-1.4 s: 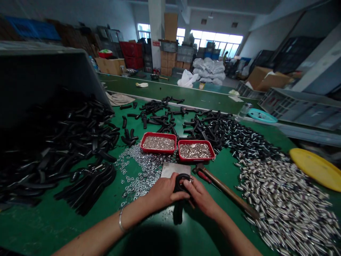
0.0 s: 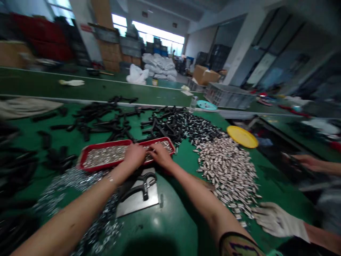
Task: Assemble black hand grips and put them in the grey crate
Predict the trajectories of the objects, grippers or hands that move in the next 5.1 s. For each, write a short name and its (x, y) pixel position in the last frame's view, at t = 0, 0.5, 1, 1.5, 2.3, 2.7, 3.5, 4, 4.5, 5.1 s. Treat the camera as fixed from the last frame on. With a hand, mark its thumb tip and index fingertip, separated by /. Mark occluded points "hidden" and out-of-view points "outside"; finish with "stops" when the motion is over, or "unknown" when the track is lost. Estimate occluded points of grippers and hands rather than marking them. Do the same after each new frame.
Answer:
black hand grip with curved head: (140, 185) (140, 185) (140, 185) (135, 189) (139, 189) (139, 190) (138, 185) (135, 188) (139, 190) (138, 192)
wooden-handled claw hammer: (201, 183) (201, 183) (201, 183) (201, 183) (178, 175) (168, 174) (174, 189) (190, 204) stops
red-handled screwdriver: (166, 175) (166, 175) (166, 175) (166, 175) (166, 175) (166, 175) (166, 175) (172, 169) (153, 164) (144, 169)
left hand: (143, 154)/(144, 156) (144, 153)/(145, 154) (124, 189)/(126, 189) (113, 184)/(118, 178) (132, 179)/(133, 182) (137, 179)/(135, 183) (135, 193)/(130, 171) (123, 189)/(125, 176) (134, 192)/(132, 183) (133, 193)/(131, 183)
right hand: (148, 151)/(149, 152) (159, 178)/(159, 180) (147, 182)/(147, 184) (145, 170)/(146, 173) (176, 173)/(179, 173) (168, 178)/(164, 166) (171, 191)/(168, 179) (175, 173)/(177, 172) (150, 165)/(153, 164) (140, 173)/(144, 171)

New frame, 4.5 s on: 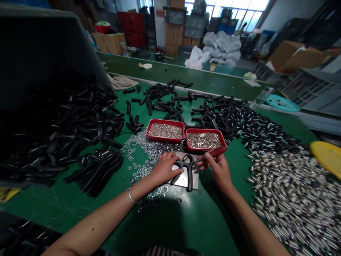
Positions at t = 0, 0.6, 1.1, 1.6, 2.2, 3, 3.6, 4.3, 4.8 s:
red-handled screwdriver: (212, 154) (199, 154) (208, 147) (221, 167) stops
left hand: (182, 170)/(181, 161) (182, 171)/(181, 161) (182, 171)/(180, 162) (159, 129)/(159, 130) (157, 128)/(158, 128) (184, 161)/(181, 163) (185, 162)/(182, 163) (168, 130)/(170, 130) (164, 130)/(164, 130)
right hand: (208, 153)/(208, 154) (193, 156)/(195, 156) (210, 144)/(208, 151) (215, 153)/(214, 152) (173, 133)/(174, 132) (172, 133)/(173, 133) (173, 129)/(173, 130) (185, 164)/(185, 166) (185, 167)/(185, 168)

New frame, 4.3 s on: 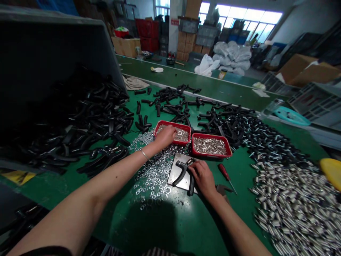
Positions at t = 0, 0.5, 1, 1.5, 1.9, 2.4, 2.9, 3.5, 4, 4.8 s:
black hand grip with curved head: (185, 173) (185, 172) (184, 171) (184, 172) (184, 172) (186, 173) (186, 173) (188, 177) (189, 179) (192, 178)
wooden-handled claw hammer: (226, 196) (226, 196) (226, 196) (226, 196) (226, 196) (231, 213) (204, 178) (225, 202) (228, 207) (232, 173)
left hand: (175, 132)/(176, 133) (171, 132)/(171, 132) (169, 130)/(169, 131) (169, 129)/(170, 129) (169, 128)/(170, 128) (168, 125)/(169, 125) (173, 145)/(176, 145) (189, 162)/(189, 164) (195, 161)/(195, 163) (190, 178)/(191, 175)
right hand: (190, 167)/(189, 169) (190, 170)/(189, 172) (192, 167)/(191, 168) (190, 167)/(191, 168) (192, 169)/(190, 167) (230, 218)/(232, 215) (204, 181)/(207, 188) (221, 194)/(215, 201) (222, 196)/(217, 199) (225, 173)/(221, 176)

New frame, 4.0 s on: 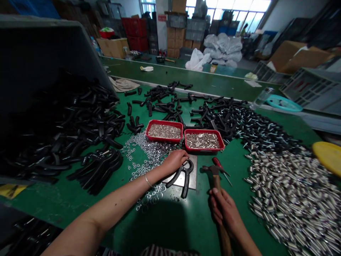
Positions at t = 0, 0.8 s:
wooden-handled claw hammer: (219, 199) (219, 165)
left hand: (187, 157)/(188, 159) (183, 175)/(184, 171)
right hand: (215, 189)/(211, 192) (215, 165)/(212, 169)

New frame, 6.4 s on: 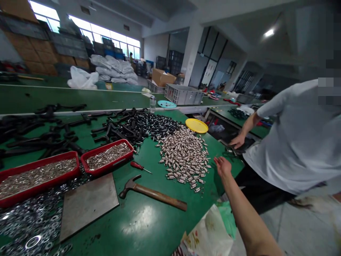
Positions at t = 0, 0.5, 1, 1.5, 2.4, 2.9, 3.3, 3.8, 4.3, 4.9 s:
red-handled screwdriver: (139, 166) (139, 166) (139, 166) (139, 166) (142, 156) (117, 187) (99, 205) (101, 199) (95, 203) (95, 206)
black hand grip with metal spring: (231, 149) (231, 149) (224, 153) (62, 224) (64, 206) (67, 225) (64, 213) (70, 210) (74, 203) (55, 223)
right hand: (223, 153)/(222, 152) (231, 154)/(227, 155) (223, 156)/(220, 157) (104, 201)/(111, 208) (135, 160)/(136, 157) (110, 192)/(113, 185) (90, 210)/(89, 207) (96, 205)/(95, 204) (95, 212)/(90, 207) (89, 213)/(91, 210)

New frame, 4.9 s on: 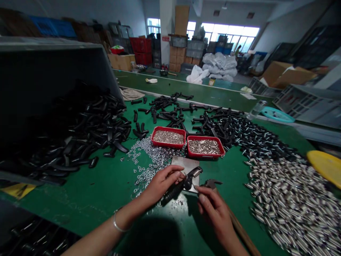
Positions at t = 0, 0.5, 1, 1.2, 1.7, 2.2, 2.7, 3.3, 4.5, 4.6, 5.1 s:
wooden-handled claw hammer: (229, 212) (229, 212) (229, 212) (229, 212) (229, 212) (229, 212) (229, 212) hidden (224, 205) (225, 206) (225, 195)
red-handled screwdriver: (198, 190) (204, 195) (210, 237) (229, 195) hidden hidden hidden (237, 182) stops
black hand grip with metal spring: (182, 183) (187, 186) (169, 153) (179, 167) (183, 173) (183, 173) (185, 171) stops
left hand: (182, 177)/(185, 172) (178, 188)/(177, 190) (174, 164)/(175, 165) (180, 173)/(180, 174) (189, 186)/(188, 193) (200, 209)/(198, 208) (184, 179)/(187, 180) (185, 177)/(186, 172) (190, 171)/(190, 173) (190, 175)/(190, 175) (184, 178)/(184, 157)
right hand: (200, 196)/(194, 189) (205, 200)/(200, 194) (210, 218)/(197, 215) (225, 204)/(221, 197) (207, 150)/(207, 151) (201, 146)/(202, 146) (199, 148)/(200, 148) (197, 162)/(195, 165) (219, 206)/(215, 206) (218, 207)/(214, 207) (223, 199)/(221, 192)

